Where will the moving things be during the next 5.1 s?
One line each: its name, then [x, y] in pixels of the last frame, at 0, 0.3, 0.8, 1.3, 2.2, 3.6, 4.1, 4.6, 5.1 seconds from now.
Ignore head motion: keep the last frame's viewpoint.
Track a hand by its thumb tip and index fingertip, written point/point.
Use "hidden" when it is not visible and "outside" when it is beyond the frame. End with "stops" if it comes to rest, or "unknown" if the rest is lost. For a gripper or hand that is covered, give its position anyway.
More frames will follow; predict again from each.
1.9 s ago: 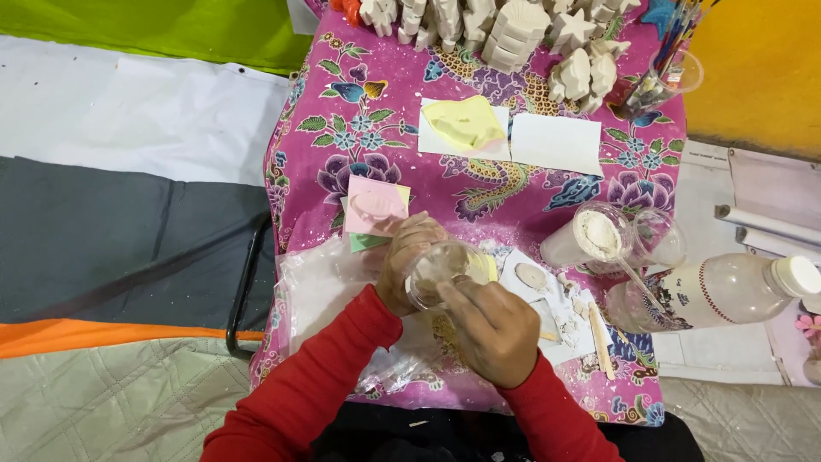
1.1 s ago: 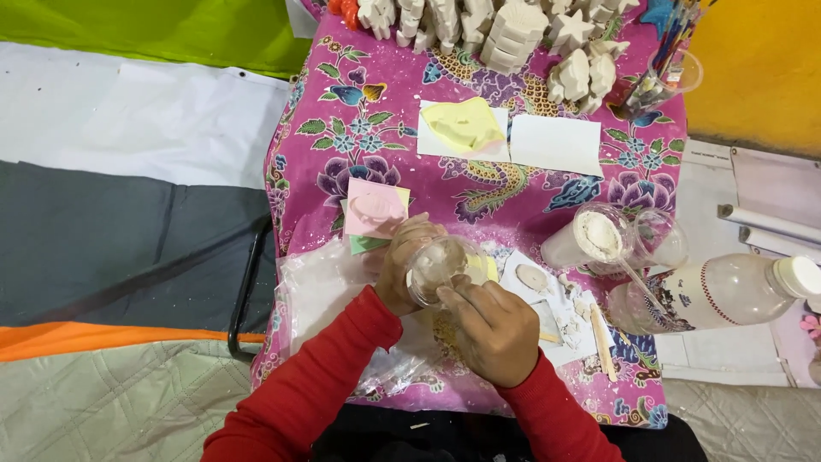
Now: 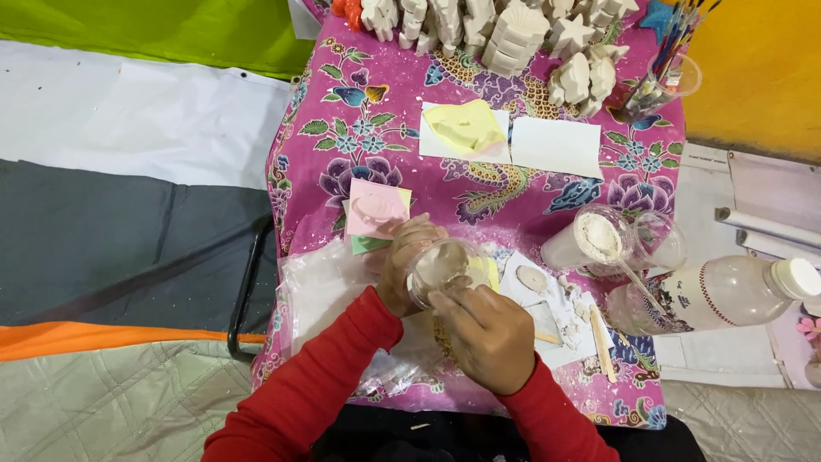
clear plastic mixing cup: [437, 272] [436, 275] [445, 280] [446, 279] [447, 281] [452, 279] [449, 277] [459, 281] [474, 279]
clear plastic spoon: [452, 294] [450, 289] [459, 296] [462, 289] [461, 300] [461, 297] [461, 293] [463, 301] [482, 293]
left hand: [464, 275]/[439, 244] [467, 292]/[430, 250] [472, 278]/[443, 258] [467, 282]/[440, 256] [470, 279]/[441, 254] [471, 279]/[445, 255] [456, 284]/[444, 246] [461, 277]/[456, 250] [478, 285]/[474, 251]
right hand: [448, 308]/[434, 290] [462, 301]/[440, 290] [464, 311]/[451, 297] [461, 301]/[451, 286] [456, 314]/[443, 297] [456, 312]/[446, 302] [467, 305]/[453, 299] [460, 302]/[448, 297] [502, 281]/[488, 274]

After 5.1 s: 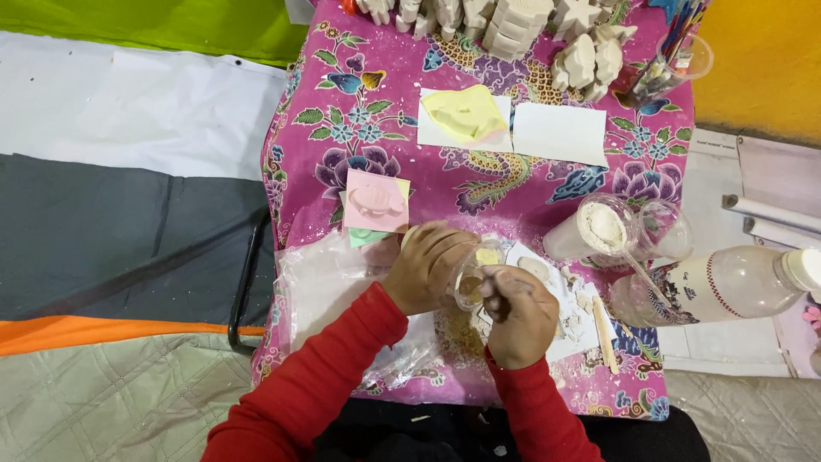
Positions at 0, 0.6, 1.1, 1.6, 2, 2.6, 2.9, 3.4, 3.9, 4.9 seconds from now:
clear plastic mixing cup: [475, 273] [448, 241] [436, 237] [435, 237] [435, 237] [436, 238] [436, 240] [445, 254] [449, 274] [469, 278]
clear plastic spoon: [484, 287] [548, 275] [502, 303] [501, 302] [501, 306] [503, 300] [499, 301] [520, 305] [464, 290] [480, 282]
left hand: [479, 280]/[475, 245] [467, 255]/[434, 211] [457, 252]/[417, 203] [455, 249]/[413, 203] [457, 249]/[414, 203] [457, 252]/[414, 204] [457, 256]/[416, 206] [470, 261]/[429, 220] [473, 293]/[449, 247] [475, 287]/[468, 245]
right hand: [504, 275]/[490, 268] [586, 308]/[576, 299] [512, 325]/[509, 314] [513, 332]/[509, 320] [513, 331]/[509, 322] [515, 327]/[511, 317] [508, 324]/[504, 314] [567, 345]/[557, 333] [470, 301]/[456, 288] [499, 280]/[483, 274]

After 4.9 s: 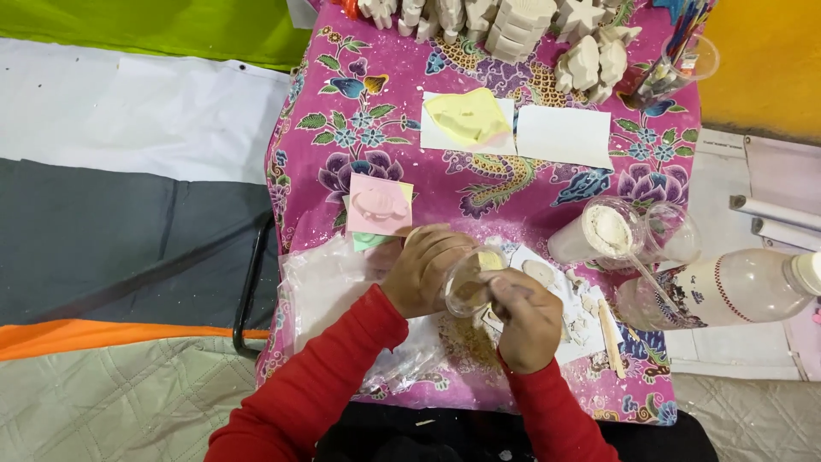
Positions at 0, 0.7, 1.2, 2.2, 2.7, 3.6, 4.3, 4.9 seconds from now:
clear plastic mixing cup: [471, 281] [430, 234] [426, 233] [428, 235] [431, 239] [540, 202] [541, 213] [537, 218]
clear plastic spoon: [482, 285] [508, 300] [499, 305] [494, 309] [554, 295] [568, 215] [562, 227] [559, 231]
left hand: [477, 290]/[470, 248] [454, 247]/[405, 199] [452, 246]/[401, 200] [454, 247]/[404, 201] [458, 256]/[409, 203] [536, 237]/[522, 163] [531, 245]/[526, 183] [466, 247]/[471, 200]
right hand: [501, 283]/[485, 277] [528, 324]/[519, 316] [512, 330]/[510, 316] [509, 332]/[505, 324] [584, 327]/[576, 318] [669, 339]/[667, 313] [597, 352]/[607, 332] [543, 321]/[545, 304]

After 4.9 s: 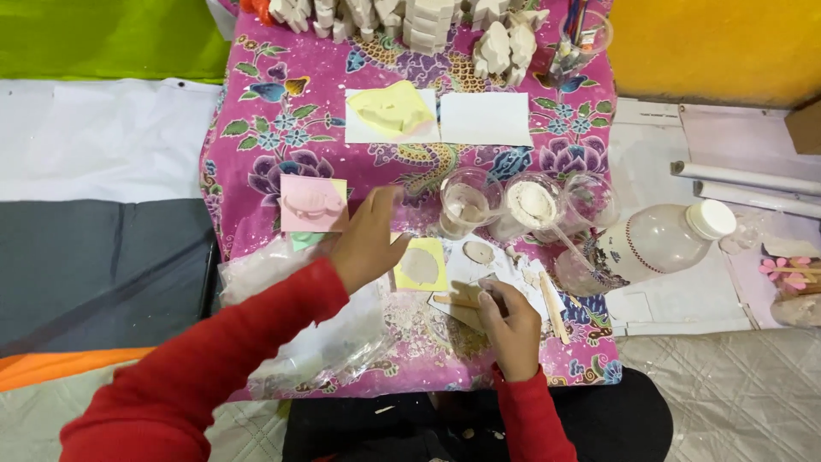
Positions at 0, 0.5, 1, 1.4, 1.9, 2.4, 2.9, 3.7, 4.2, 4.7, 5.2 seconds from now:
left hand: [403, 237]/[400, 192] [396, 236]/[397, 228] [388, 255]/[395, 247] [379, 279]/[384, 266] [385, 272]/[389, 259] [383, 265]/[388, 252] [383, 264]/[387, 251] [386, 270]/[383, 244] [387, 269]/[379, 240] [392, 284]/[383, 248] [390, 287]/[381, 243]
right hand: [482, 300]/[484, 283] [453, 281]/[457, 263] [456, 271]/[450, 258] [453, 264]/[445, 254] [449, 273]/[445, 260] [447, 279]/[446, 264] [448, 279]/[446, 264] [445, 280]/[446, 264] [442, 291]/[446, 273] [449, 275]/[451, 263] [446, 268]/[446, 249]

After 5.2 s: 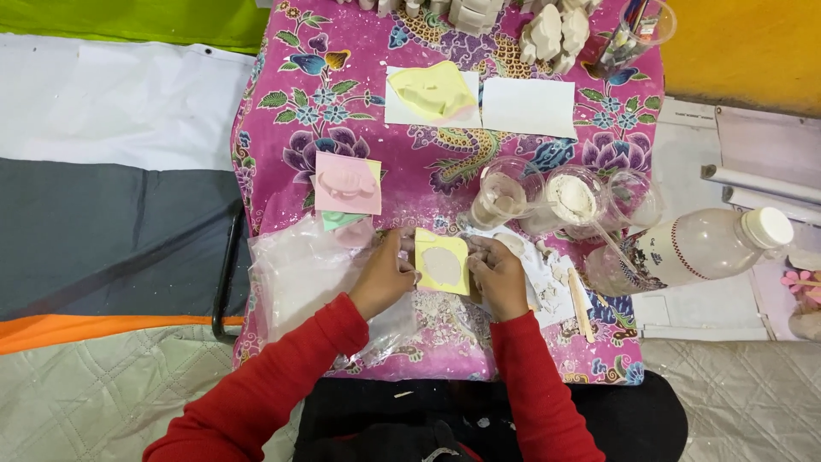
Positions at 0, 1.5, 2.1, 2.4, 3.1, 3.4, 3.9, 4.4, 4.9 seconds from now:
square yellow silicone mold: [441, 263] [445, 257] [446, 257] [446, 256] [446, 258] [445, 259] [445, 260] [450, 256] [454, 252]
left hand: [417, 275]/[409, 231] [412, 260]/[405, 214] [413, 262]/[406, 217] [414, 260]/[406, 215] [414, 262]/[405, 217] [415, 262]/[405, 220] [415, 257]/[408, 221] [421, 253]/[418, 220] [423, 233]/[428, 215]
right hand: [472, 260]/[473, 241] [471, 268]/[479, 245] [475, 265]/[481, 239] [475, 266]/[482, 239] [474, 269]/[481, 241] [473, 269]/[482, 242] [473, 270]/[481, 243] [481, 270]/[491, 239] [482, 273]/[487, 246]

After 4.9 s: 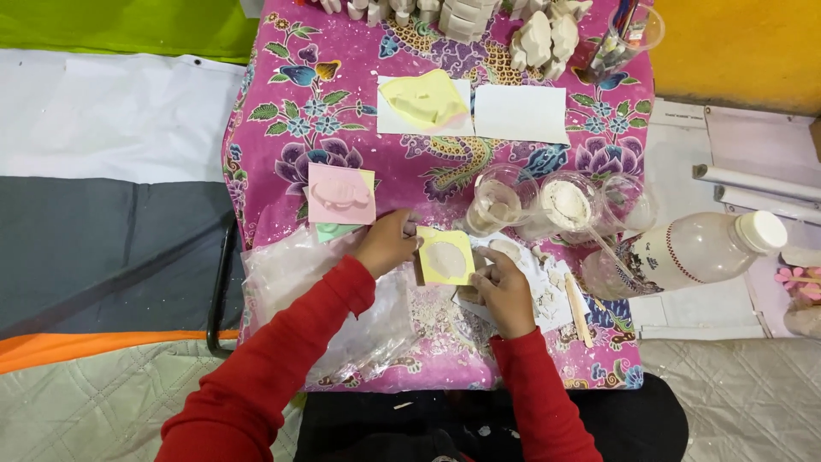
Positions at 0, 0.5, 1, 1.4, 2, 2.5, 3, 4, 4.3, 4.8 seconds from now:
left hand: [415, 240]/[420, 222] [405, 266]/[410, 247] [408, 270]/[409, 253] [418, 248]/[423, 234] [412, 253]/[414, 237] [417, 263]/[413, 236] stops
right hand: [475, 279]/[479, 252] [483, 271]/[486, 246] [478, 276]/[482, 254] [472, 276]/[486, 247] [471, 280]/[479, 249] [478, 272]/[488, 242] [474, 273]/[482, 244] [475, 279]/[480, 250] [474, 275]/[480, 246] [518, 314]/[511, 290]

